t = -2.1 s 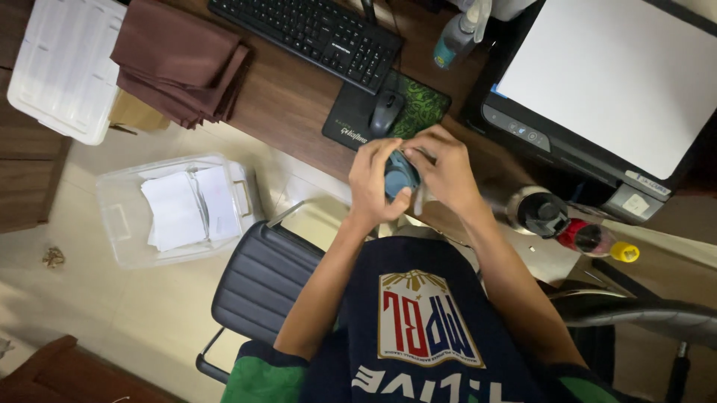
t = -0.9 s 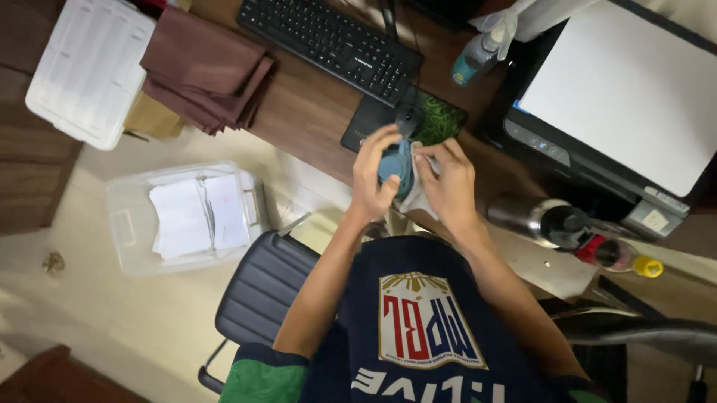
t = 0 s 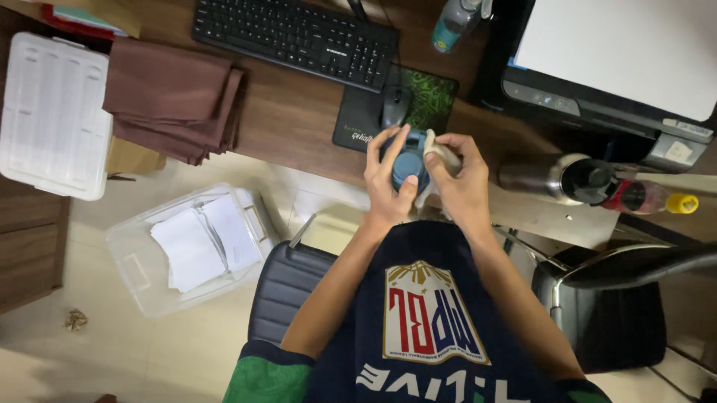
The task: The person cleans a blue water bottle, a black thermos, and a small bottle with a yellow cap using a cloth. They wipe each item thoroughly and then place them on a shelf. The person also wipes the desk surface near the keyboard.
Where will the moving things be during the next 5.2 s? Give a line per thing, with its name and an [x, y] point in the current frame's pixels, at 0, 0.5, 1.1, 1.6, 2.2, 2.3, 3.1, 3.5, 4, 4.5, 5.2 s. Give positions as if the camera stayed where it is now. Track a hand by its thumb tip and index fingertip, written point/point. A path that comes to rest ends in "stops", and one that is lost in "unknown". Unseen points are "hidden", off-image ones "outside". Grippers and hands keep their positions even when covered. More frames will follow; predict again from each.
blue water bottle: [410, 166] [419, 162] [428, 158] [428, 169] [423, 174] [422, 173] [434, 166] [432, 160] [427, 160] [409, 145] [416, 149]
off-white wiping cloth: [436, 166] [445, 168] [446, 183] [452, 187] [443, 163] [444, 162] [444, 148] [454, 149] [427, 140] [453, 144] [445, 142]
left hand: [417, 174]/[404, 128] [428, 170]/[415, 126] [436, 166]/[426, 125] [436, 180]/[424, 136] [432, 184]/[400, 134] [429, 184]/[396, 132] [455, 189]/[409, 123] [458, 184]/[403, 120] [448, 164]/[399, 115] [429, 151]/[384, 103] [426, 159]/[394, 131]
right hand: [430, 156]/[440, 143] [436, 160]/[444, 140] [444, 163]/[450, 148] [445, 151]/[450, 144] [439, 149]/[443, 139] [440, 146]/[444, 137] [448, 149]/[442, 141] [458, 142]/[447, 130] [433, 153]/[434, 141] [452, 167]/[447, 157] [448, 147]/[444, 137]

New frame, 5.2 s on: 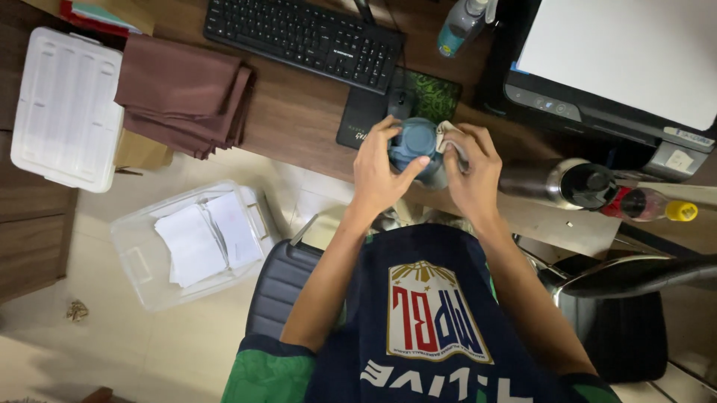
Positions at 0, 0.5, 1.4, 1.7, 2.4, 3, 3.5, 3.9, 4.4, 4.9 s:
blue water bottle: [418, 148] [403, 145] [388, 149] [399, 154] [403, 161] [391, 157] [430, 146] [442, 161] [445, 158] hidden
off-white wiping cloth: [447, 142] [442, 145] [410, 139] [424, 135] [444, 124] [400, 132] [459, 125] [441, 124] [439, 121] [431, 124]
left hand: [428, 158]/[397, 129] [419, 153]/[383, 117] [398, 151]/[366, 127] [399, 162]/[371, 131] [399, 155]/[377, 140] [391, 140]/[382, 130] [436, 151]/[425, 114] [452, 157]/[442, 117] [466, 169]/[457, 113] [460, 172]/[445, 122]
right hand: [450, 147]/[447, 137] [433, 166]/[437, 154] [417, 158]/[411, 132] [435, 149]/[429, 130] [449, 141]/[447, 125] [411, 167]/[406, 137] [466, 143]/[465, 123] [455, 154]/[450, 131] [444, 150]/[453, 113] [443, 150]/[439, 112]

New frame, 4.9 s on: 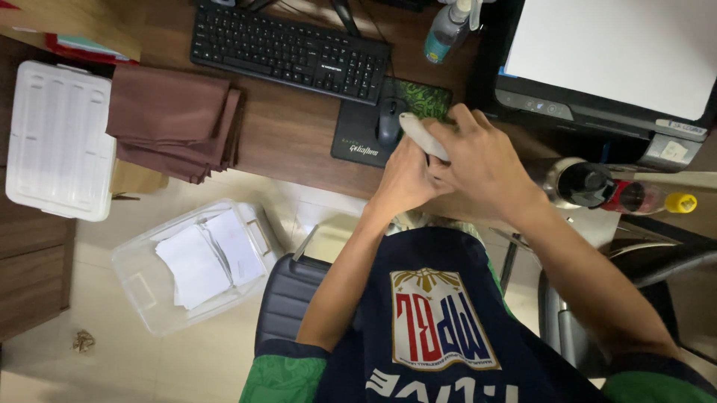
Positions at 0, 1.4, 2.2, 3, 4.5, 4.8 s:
blue water bottle: hidden [376, 152] [376, 159] [300, 135] [273, 133] [273, 133]
off-white wiping cloth: [423, 135] [454, 163] [418, 147] [331, 119] [581, 193] [702, 232]
left hand: [457, 181]/[437, 132] [340, 163]/[309, 131] [403, 171]/[343, 143] [316, 151]/[251, 131] [518, 194]/[509, 158] [597, 229]/[601, 152]
right hand: [437, 160]/[430, 124] [463, 158]/[446, 153] [423, 162]/[423, 139] [337, 127]/[327, 122] [619, 201]/[592, 186] outside

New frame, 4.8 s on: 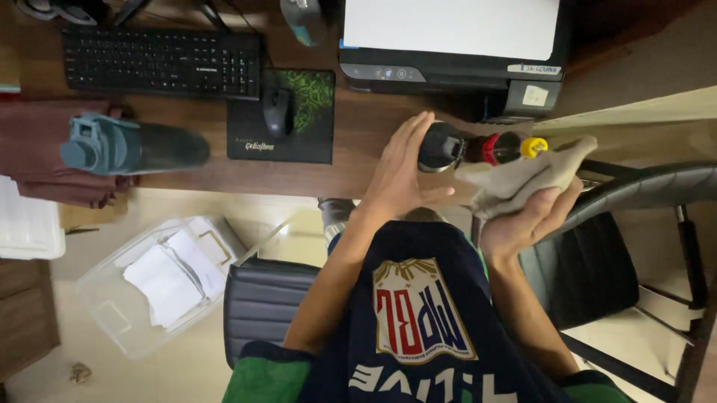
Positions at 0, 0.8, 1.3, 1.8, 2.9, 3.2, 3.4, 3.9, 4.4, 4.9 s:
steel thermos with black lid: [440, 147] [359, 179] [353, 148] [347, 174] [355, 149] [350, 145] stops
off-white wiping cloth: [524, 179] [349, 145] [364, 126] [331, 139] [341, 124] [355, 144] [352, 151] [369, 134] [362, 115] [381, 129]
left hand: [453, 191]/[428, 113] [370, 167]/[335, 134] [367, 165]/[325, 133] [348, 165]/[336, 151] [369, 161]/[318, 132] [366, 160]/[316, 133] [368, 162]/[316, 146] [369, 163]/[325, 134] [372, 160]/[325, 137] [376, 169]/[320, 135]
right hand: [554, 189]/[549, 164] [356, 167]/[347, 133] [372, 145]/[361, 122] [335, 165]/[315, 132] [348, 114]/[330, 113] [364, 155]/[356, 117] [364, 154]/[355, 120] [376, 147]/[379, 131] [368, 124]/[377, 121] [380, 132]/[380, 128]

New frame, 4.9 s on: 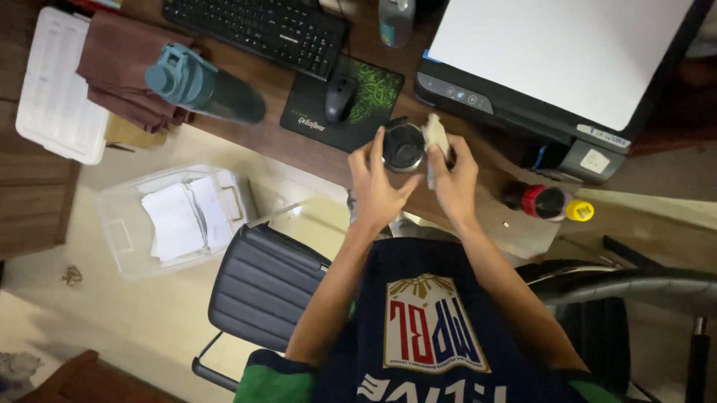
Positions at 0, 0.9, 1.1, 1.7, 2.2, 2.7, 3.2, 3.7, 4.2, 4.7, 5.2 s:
steel thermos with black lid: [402, 147] [400, 153] [398, 152] [400, 151] [401, 151] [400, 152] [394, 159] [396, 165] [396, 156] [340, 162] [357, 162]
off-white wiping cloth: [436, 143] [427, 142] [436, 131] [429, 146] [439, 143] [440, 154] [380, 146] [397, 140] [401, 120] [346, 148] [391, 147]
left hand: [418, 178]/[379, 129] [403, 181]/[383, 130] [411, 173]/[370, 141] [402, 167]/[379, 133] [412, 172]/[378, 136] [410, 179]/[368, 148] [390, 183]/[365, 154] [409, 175]/[378, 131] [399, 177]/[378, 129] [332, 162]/[307, 142] [354, 173]/[330, 145]
right hand: [434, 146]/[435, 142] [429, 145]/[433, 132] [432, 137]/[439, 124] [404, 170]/[433, 143] [414, 166]/[427, 144] [435, 169]/[464, 140] [396, 175]/[398, 165] [411, 165]/[421, 155] [417, 121]/[406, 118] [345, 169]/[346, 137] [402, 149]/[396, 137]

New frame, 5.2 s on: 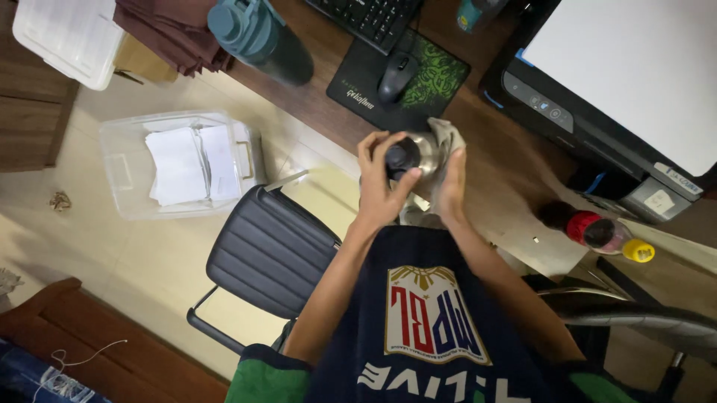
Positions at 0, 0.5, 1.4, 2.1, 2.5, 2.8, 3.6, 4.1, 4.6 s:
steel thermos with black lid: [413, 156] [420, 160] [440, 153] [460, 139] [462, 137] [456, 141] stops
small soda bottle with yellow cap: [595, 232] [595, 232] [595, 232] [595, 232] [595, 232] [595, 232] [587, 225] [536, 194] [493, 200]
off-white wiping cloth: [446, 143] [451, 149] [476, 144] [495, 135] [480, 160] [544, 205] [628, 263] [568, 184] [504, 187]
left hand: [419, 171]/[399, 136] [423, 182]/[412, 138] [460, 163]/[434, 128] [497, 160]/[451, 124] [500, 158]/[453, 118] [511, 208]/[488, 179] [609, 245]/[615, 223] [552, 197]/[551, 174] [488, 204]/[484, 173]
right hand: [461, 150]/[452, 133] [463, 141]/[436, 139] [479, 161]/[450, 142] [495, 152]/[457, 138] [472, 164]/[449, 159] [546, 214]/[538, 202] [649, 274]/[644, 259] [563, 215]/[557, 187] [517, 180]/[501, 172]

